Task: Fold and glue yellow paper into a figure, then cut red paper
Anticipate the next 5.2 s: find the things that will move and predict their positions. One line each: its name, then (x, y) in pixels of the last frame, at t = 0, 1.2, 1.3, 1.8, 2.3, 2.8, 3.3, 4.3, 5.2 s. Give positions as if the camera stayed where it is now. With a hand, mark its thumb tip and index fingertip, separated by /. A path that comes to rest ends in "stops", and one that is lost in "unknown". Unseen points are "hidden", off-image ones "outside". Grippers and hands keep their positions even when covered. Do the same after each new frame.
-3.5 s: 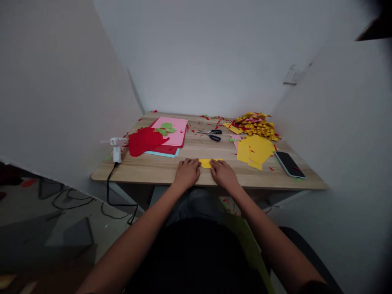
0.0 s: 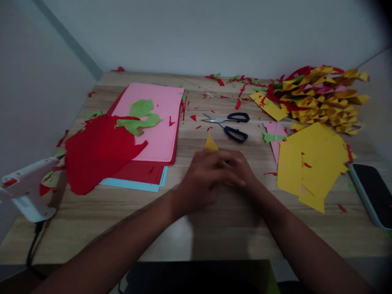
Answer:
folded yellow paper: (213, 148) (221, 159) (221, 159) (221, 159) (221, 159) (214, 160) (211, 155) (216, 164) (221, 158)
left hand: (224, 173)/(239, 179) (160, 149)/(163, 177) (163, 150)/(163, 178) (178, 190)/(169, 213) (232, 220)/(220, 220) (223, 182)/(216, 153) (205, 165)/(209, 151) (214, 174)/(216, 157) (227, 212)/(228, 218)
right hand: (211, 157)/(211, 166) (202, 200)/(199, 198) (200, 200)/(197, 197) (194, 211)/(204, 198) (229, 192)/(231, 195) (223, 156)/(217, 154) (218, 158)/(215, 151) (217, 165)/(208, 149) (213, 229)/(200, 190)

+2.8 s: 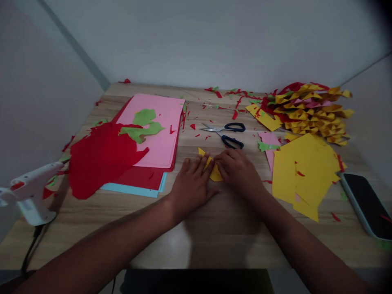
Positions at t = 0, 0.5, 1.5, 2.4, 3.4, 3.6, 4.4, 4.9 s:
left hand: (220, 188)/(214, 161) (203, 171)/(207, 158) (211, 181)/(214, 164) (222, 218)/(224, 224) (222, 218)/(228, 211) (220, 218)/(226, 212) (212, 205)/(224, 203) (213, 204)/(222, 203)
right hand: (220, 163)/(215, 161) (215, 165)/(213, 159) (215, 172)/(206, 157) (209, 233)/(197, 195) (206, 219)/(198, 187) (206, 218)/(198, 187) (213, 199)/(197, 178) (215, 205)/(197, 177)

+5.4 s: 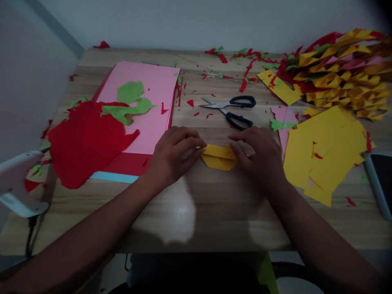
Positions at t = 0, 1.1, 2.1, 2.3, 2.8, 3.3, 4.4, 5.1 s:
folded yellow paper: (218, 156) (201, 157) (210, 164) (214, 165) (211, 168) (218, 176) (209, 162) (209, 166)
left hand: (203, 152)/(204, 148) (197, 137)/(189, 132) (214, 155)/(207, 149) (212, 154)/(203, 141) (208, 149)/(194, 138) (215, 160)/(207, 142) (210, 152)/(215, 154) (208, 151)/(202, 166)
right hand: (230, 145)/(227, 141) (212, 165)/(211, 165) (210, 165)/(214, 164) (215, 160)/(218, 156) (215, 173)/(205, 171) (214, 164)/(220, 173) (217, 162)/(224, 166) (210, 161)/(220, 167)

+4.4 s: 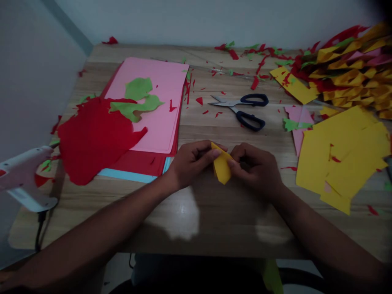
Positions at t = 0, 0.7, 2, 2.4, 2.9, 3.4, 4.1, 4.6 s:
folded yellow paper: (222, 163) (222, 166) (220, 161) (219, 154) (220, 156) (224, 166) (230, 180) (222, 155)
left hand: (223, 151)/(226, 154) (221, 150)/(213, 166) (216, 143)/(212, 153) (210, 137)/(208, 151) (213, 139)/(210, 154) (219, 147)/(216, 160) (229, 172)/(225, 177) (222, 150)/(215, 157)
right hand: (228, 163)/(237, 167) (222, 160)/(233, 168) (218, 161)/(222, 171) (212, 162)/(226, 186) (219, 162)/(232, 184) (228, 157)/(232, 177) (227, 170)/(240, 183) (227, 156)/(233, 170)

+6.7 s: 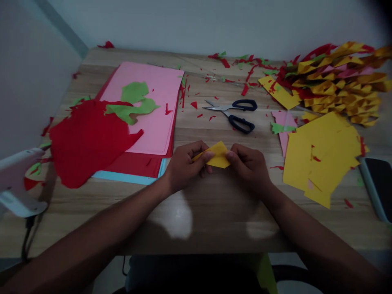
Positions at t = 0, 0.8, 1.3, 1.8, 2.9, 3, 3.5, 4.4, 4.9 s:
folded yellow paper: (218, 155) (212, 169) (209, 163) (207, 164) (211, 172) (211, 174) (208, 164) (207, 155) (208, 158)
left hand: (218, 153)/(210, 160) (215, 155)/(212, 165) (211, 150)/(206, 157) (217, 155)/(214, 158) (218, 156)/(208, 162) (219, 157)/(206, 162) (214, 151)/(209, 154) (217, 156)/(213, 151) (221, 165)/(215, 144)
right hand: (227, 153)/(237, 167) (216, 162)/(220, 168) (218, 157)/(226, 166) (217, 159)/(220, 163) (218, 158)/(221, 161) (217, 159)/(220, 162) (219, 156)/(220, 159) (219, 157)/(218, 159) (217, 159)/(224, 165)

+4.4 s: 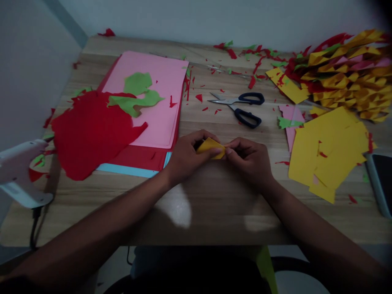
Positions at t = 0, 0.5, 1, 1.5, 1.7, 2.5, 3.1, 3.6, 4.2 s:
folded yellow paper: (211, 149) (212, 151) (217, 155) (216, 157) (214, 153) (214, 160) (217, 163) (222, 161) (218, 161)
left hand: (222, 149)/(217, 144) (225, 158)/(220, 137) (223, 152)/(218, 145) (227, 147)/(214, 149) (220, 141)/(210, 143) (220, 156)/(216, 156) (217, 153)/(214, 155) (213, 144)/(210, 145) (213, 147)/(213, 149)
right hand: (224, 151)/(223, 153) (222, 153)/(229, 159) (224, 150)/(226, 152) (223, 151)/(223, 152) (224, 149)/(225, 152) (220, 157)/(222, 159) (227, 155)/(229, 158) (232, 152)/(235, 157) (229, 151)/(232, 156)

